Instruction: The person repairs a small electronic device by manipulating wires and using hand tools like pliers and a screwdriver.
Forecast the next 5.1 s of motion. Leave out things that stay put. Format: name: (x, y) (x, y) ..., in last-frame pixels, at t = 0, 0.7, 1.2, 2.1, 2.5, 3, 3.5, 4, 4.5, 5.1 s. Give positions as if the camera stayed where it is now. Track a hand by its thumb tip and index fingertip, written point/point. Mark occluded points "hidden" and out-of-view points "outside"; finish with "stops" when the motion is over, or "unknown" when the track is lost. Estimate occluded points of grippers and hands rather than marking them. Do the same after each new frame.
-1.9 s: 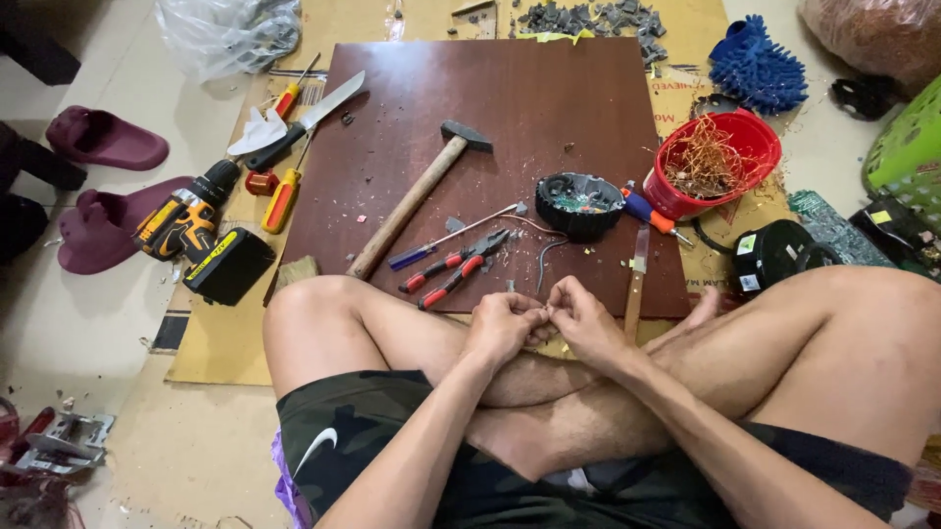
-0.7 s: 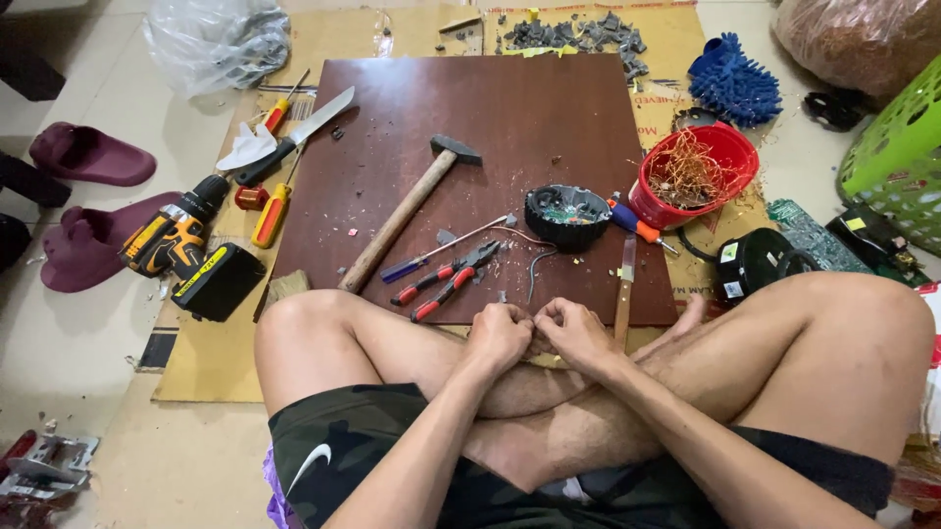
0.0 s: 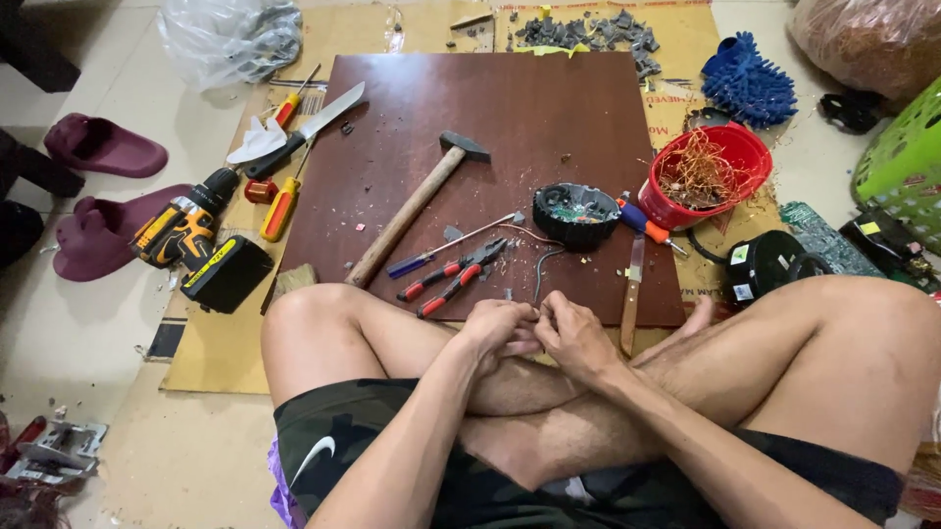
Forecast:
left hand: (535, 313)/(535, 319) (535, 311)/(538, 308) (539, 317)/(536, 306) (537, 317)/(542, 318) (539, 311)/(543, 320) (537, 314)/(538, 320) (547, 328)/(548, 335) (529, 302)/(532, 310) (544, 321)/(544, 330) (535, 307)/(536, 313)
right hand: (543, 323)/(547, 320) (546, 302)/(541, 307) (549, 301)/(547, 310) (545, 318)/(547, 321) (545, 313)/(552, 314) (550, 300)/(547, 300) (552, 299)/(558, 313) (543, 328)/(548, 331) (557, 298)/(573, 307) (557, 286)/(554, 293)

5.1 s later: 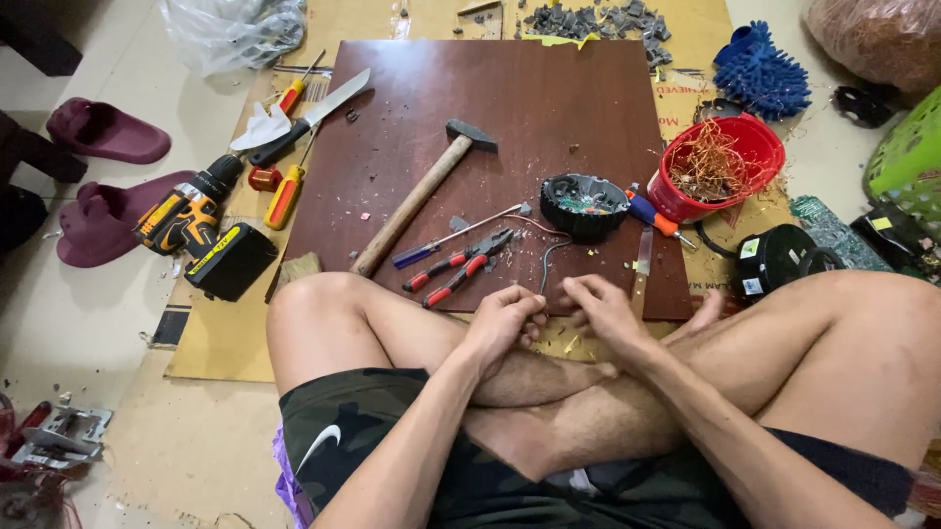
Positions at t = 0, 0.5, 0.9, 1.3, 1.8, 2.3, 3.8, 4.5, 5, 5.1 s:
left hand: (543, 301)/(544, 308) (547, 310)/(547, 314) (540, 304)/(544, 308) (546, 311)/(548, 320) (527, 294)/(531, 302) (536, 308)/(536, 313) (541, 309)/(543, 317) (546, 314)/(552, 305) (553, 319)/(562, 308) (556, 318)/(565, 310)
right hand: (566, 281)/(562, 288) (557, 306)/(555, 313) (561, 311)/(560, 312) (563, 305)/(564, 310) (552, 324)/(553, 328) (575, 288)/(583, 290) (549, 316)/(549, 321) (552, 317)/(554, 327) (565, 310)/(568, 317) (563, 314)/(568, 319)

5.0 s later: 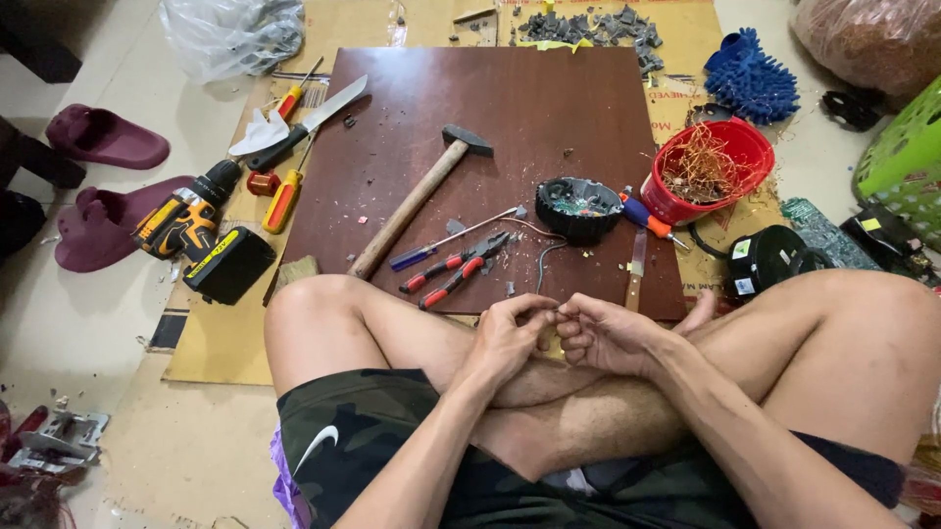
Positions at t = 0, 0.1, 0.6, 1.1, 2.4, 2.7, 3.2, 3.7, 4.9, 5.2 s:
red and black pliers: (462, 266) (462, 266) (462, 266) (462, 266) (462, 266) (462, 266) (462, 266) (462, 266) (451, 235) (428, 228)
blue-handled flat screwdriver: (445, 240) (445, 240) (445, 240) (445, 240) (445, 240) (445, 240) (445, 240) (445, 240) (450, 215) (426, 200)
round black housing with circuit board: (578, 209) (578, 209) (578, 209) (578, 209) (578, 209) (578, 209) (578, 209) (578, 209) (607, 169) (621, 159)
blue and orange screwdriver: (645, 219) (645, 219) (645, 219) (645, 219) (645, 219) (645, 219) (645, 219) (645, 219) (622, 200) (615, 193)
small component with thin copper wire: (556, 312) (556, 311) (544, 315) (552, 316) (536, 303) (539, 304) (554, 318) (545, 300) hidden hidden
left hand: (549, 319)/(557, 308) (551, 317)/(560, 310) (536, 312)/(544, 326) (549, 319)/(546, 310) (526, 300)/(535, 304) (529, 308)/(534, 300) (554, 326)/(551, 322) (540, 300)/(541, 298) (440, 258)/(430, 249) (399, 244)/(408, 225)
right hand: (560, 310)/(563, 316) (558, 314)/(563, 319) (553, 320)/(554, 327) (559, 322)/(556, 329) (585, 294)/(580, 298) (572, 288)/(572, 296) (543, 299)/(541, 323) (580, 282)/(575, 298) (607, 185)/(592, 199) (551, 192)/(554, 200)

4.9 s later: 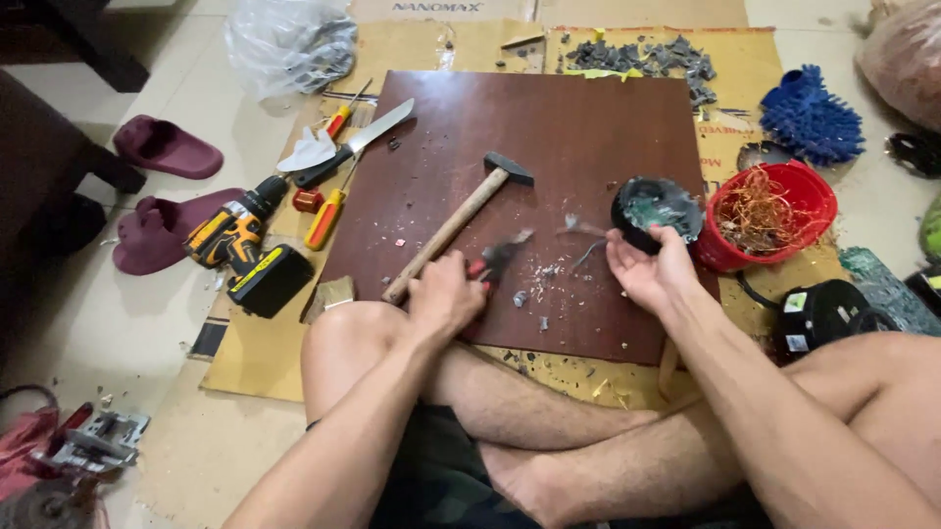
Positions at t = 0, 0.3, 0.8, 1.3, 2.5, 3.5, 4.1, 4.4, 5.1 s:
red and black pliers: (488, 267) (465, 260) (460, 252) stops
blue-handled flat screwdriver: (493, 256) (471, 245) (454, 257) stops
round black housing with circuit board: (657, 213) (679, 211) stops
orange-handled paintbrush: (337, 294) (337, 294) hidden hidden (556, 206) (560, 206) (531, 229) (600, 165) (585, 293)
left hand: (474, 287)/(465, 278) (434, 271)/(444, 252) (393, 256)/(375, 253) (350, 294)/(342, 282) (465, 275)/(460, 268) (434, 289)/(416, 272) (485, 316)/(473, 317) (482, 313)/(468, 313) (581, 316)/(579, 329)
right hand: (652, 224)/(635, 236) (593, 228)/(595, 235) (537, 342)/(539, 318) (527, 319)/(519, 308) (600, 211)/(601, 207) (588, 226)/(591, 226) (567, 246)/(565, 243) (632, 191)/(640, 190) (590, 381)/(597, 328)

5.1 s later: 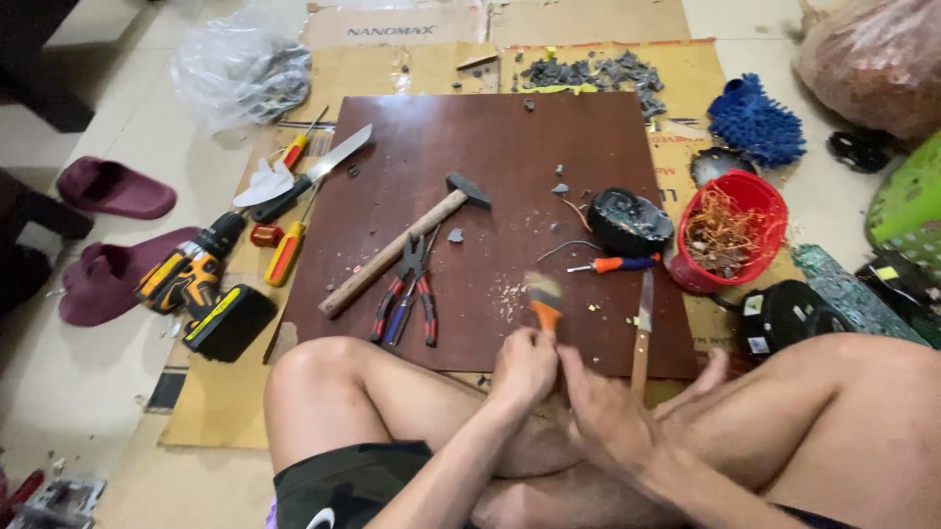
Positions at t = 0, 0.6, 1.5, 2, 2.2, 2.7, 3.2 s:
blue-handled flat screwdriver: (407, 295) (407, 295) (407, 295) (407, 295) (407, 295) (462, 320) (480, 351)
round black housing with circuit board: (629, 222) (629, 222) (569, 313) (581, 319) (584, 322) (605, 318) (600, 320)
orange-handled paintbrush: (545, 312) (544, 266) (374, 244) (345, 266) (357, 270) stops
left hand: (545, 333)/(545, 346) (523, 286)/(521, 297) (388, 291)/(369, 254) (420, 307)/(412, 295) (432, 325)/(417, 318) (463, 349)/(444, 334) (463, 354)/(456, 348)
right hand: (557, 400)/(559, 346) (654, 310)/(632, 326) (605, 321)/(608, 330) (606, 320)/(624, 322) (605, 317)/(619, 299) (636, 290)/(629, 273) (635, 294)/(624, 280)

